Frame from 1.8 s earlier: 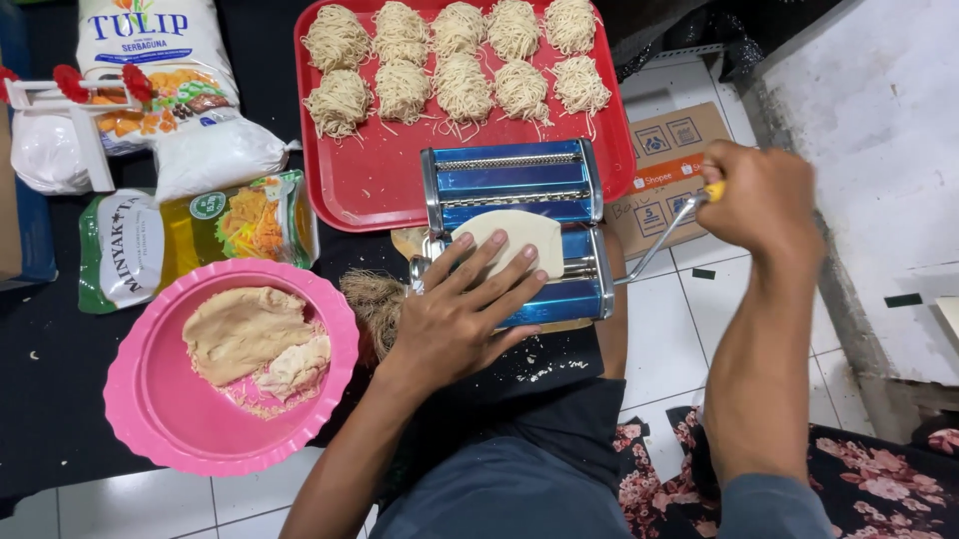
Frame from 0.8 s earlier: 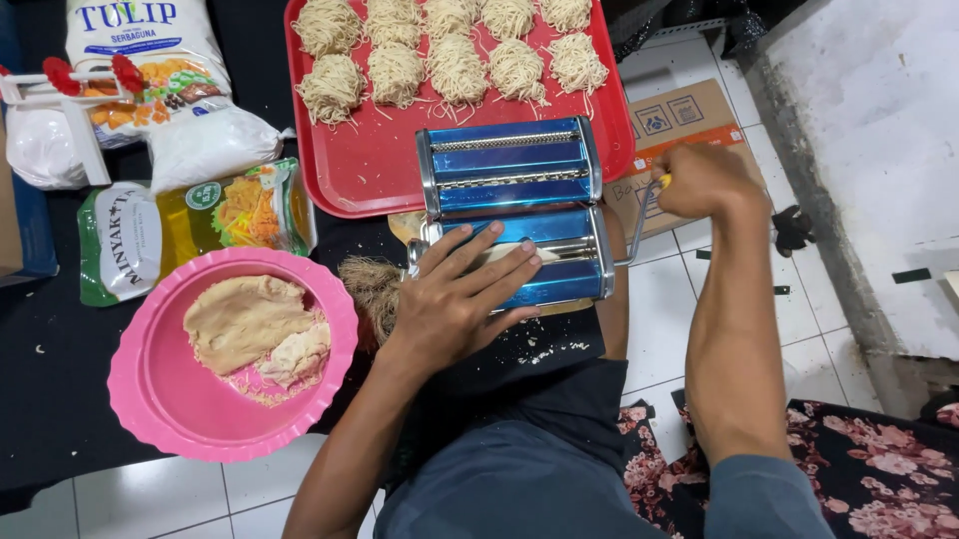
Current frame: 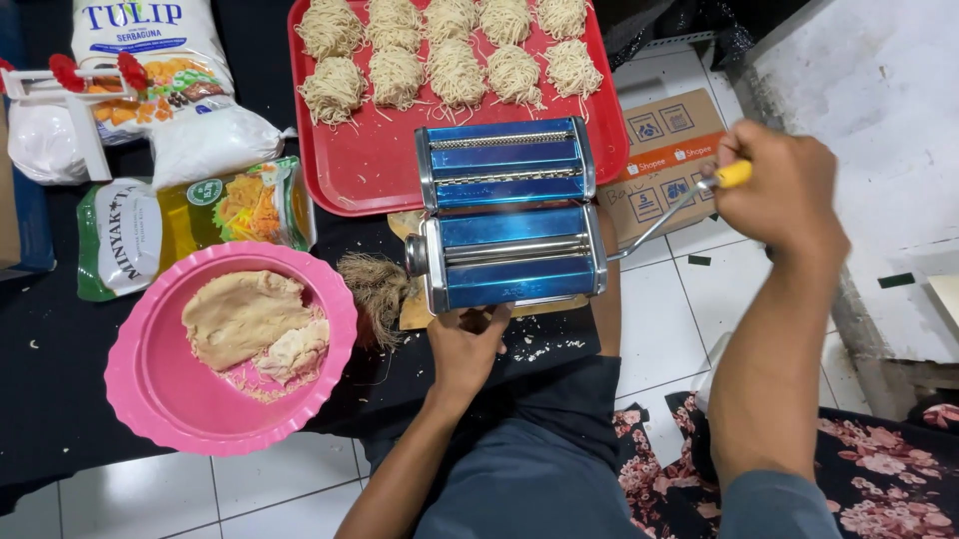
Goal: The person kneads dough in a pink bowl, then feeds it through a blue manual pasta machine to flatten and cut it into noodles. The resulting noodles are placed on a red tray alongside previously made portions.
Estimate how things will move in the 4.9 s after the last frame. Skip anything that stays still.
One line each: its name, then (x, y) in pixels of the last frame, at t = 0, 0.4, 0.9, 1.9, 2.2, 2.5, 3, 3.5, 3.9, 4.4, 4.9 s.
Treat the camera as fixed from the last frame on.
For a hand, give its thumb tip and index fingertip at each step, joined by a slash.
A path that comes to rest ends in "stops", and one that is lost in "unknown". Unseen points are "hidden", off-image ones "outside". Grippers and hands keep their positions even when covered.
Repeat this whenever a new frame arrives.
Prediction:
flattened dough sheet: (510, 303) (508, 328) (573, 310) (518, 166) (513, 175) (514, 177) (514, 177) (514, 177) (504, 175) (512, 190) (514, 204)
metal crank with yellow handle: (701, 184) (628, 235) (626, 237) (626, 237) (626, 237) (626, 237) (632, 233) (630, 256) (717, 316) (618, 245) (722, 215)
left hand: (508, 302)/(506, 319) (482, 338)/(498, 341) (545, 351)/(526, 286) (489, 247)/(458, 155) (498, 241)/(455, 156) (423, 241)/(414, 236) (426, 259)/(416, 228) (501, 281)/(501, 244) (510, 272)/(514, 240) (538, 294)/(518, 244) (538, 290)/(520, 245)
right hand: (716, 173)/(726, 175) (650, 271)/(634, 223) (610, 286)/(609, 289) (522, 111)/(530, 122) (538, 100)/(539, 84) (631, 175)/(631, 170) (656, 268)/(654, 222) (632, 268)/(640, 249) (710, 291)/(731, 307) (639, 248)/(646, 257) (743, 187)/(733, 201)

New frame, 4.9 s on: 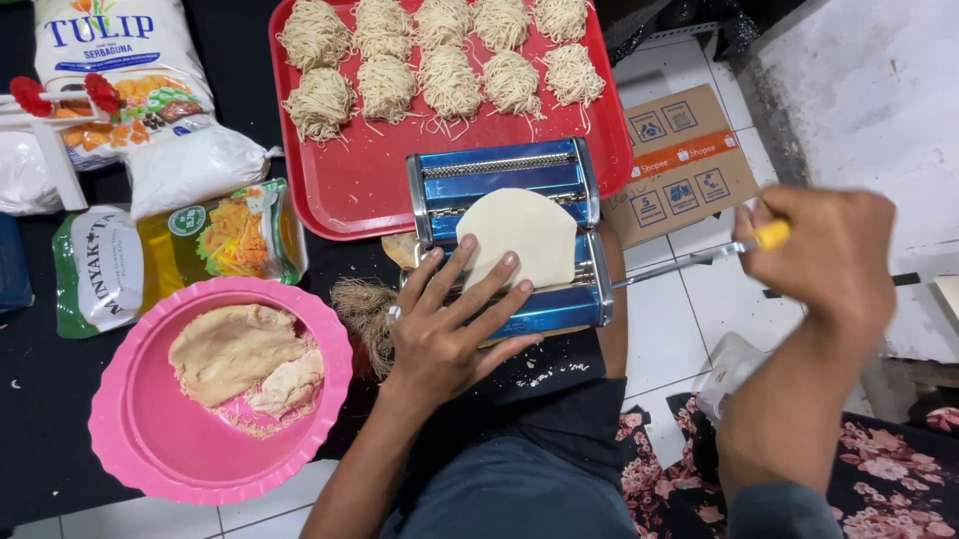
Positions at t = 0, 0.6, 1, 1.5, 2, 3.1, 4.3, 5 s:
flattened dough sheet: (518, 238) (522, 259) (526, 267) (525, 281) hidden hidden hidden hidden
metal crank with yellow handle: (737, 247) (672, 357) (711, 208) (668, 352) (681, 194) hidden (675, 376) (666, 332)
left hand: (546, 330)/(527, 286) (544, 331)/(527, 292) (548, 327)/(531, 288) (536, 337)/(522, 291) (488, 353)/(485, 372) (481, 339)/(471, 343) unknown
right hand: (758, 212)/(747, 225) (703, 373)/(701, 385) (744, 199)/(749, 213) (682, 368)/(691, 362) (699, 197)/(705, 188) (670, 290)/(657, 285) (652, 387)/(657, 392) (670, 342)/(651, 352)

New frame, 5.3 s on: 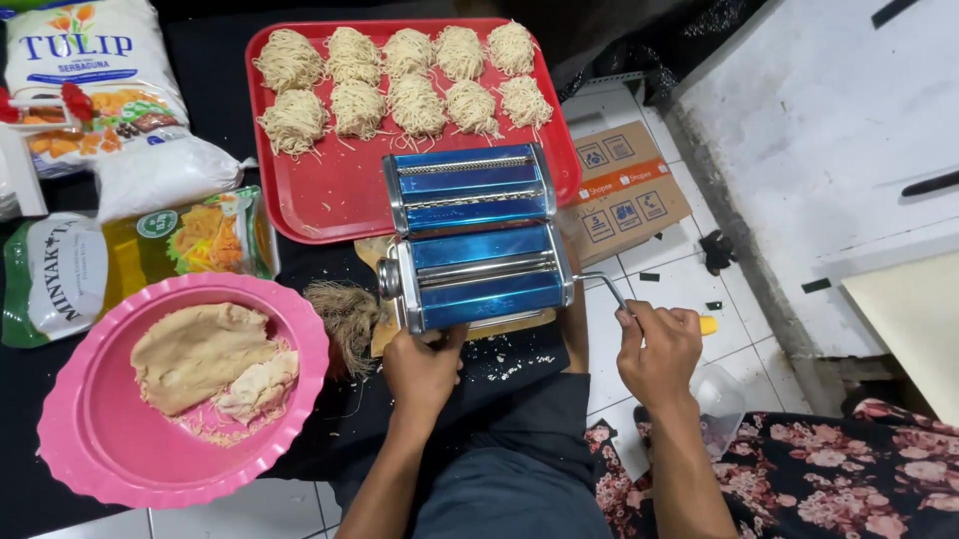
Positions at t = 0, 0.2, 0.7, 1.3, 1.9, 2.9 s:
flattened dough sheet: hidden hidden hidden hidden (534, 410) (515, 161)
metal crank with yellow handle: (626, 308) (607, 301) stops
left hand: (458, 328)/(456, 354) (457, 327)/(457, 353) (457, 328)/(459, 355) (468, 322)/(463, 354) (547, 411)/(525, 398) (484, 261)/(450, 249)
right hand: (619, 307)/(618, 311) (610, 307)/(601, 318) (606, 294)/(597, 302) (598, 301)/(591, 304) (577, 382)/(535, 354) (551, 127)/(564, 99)

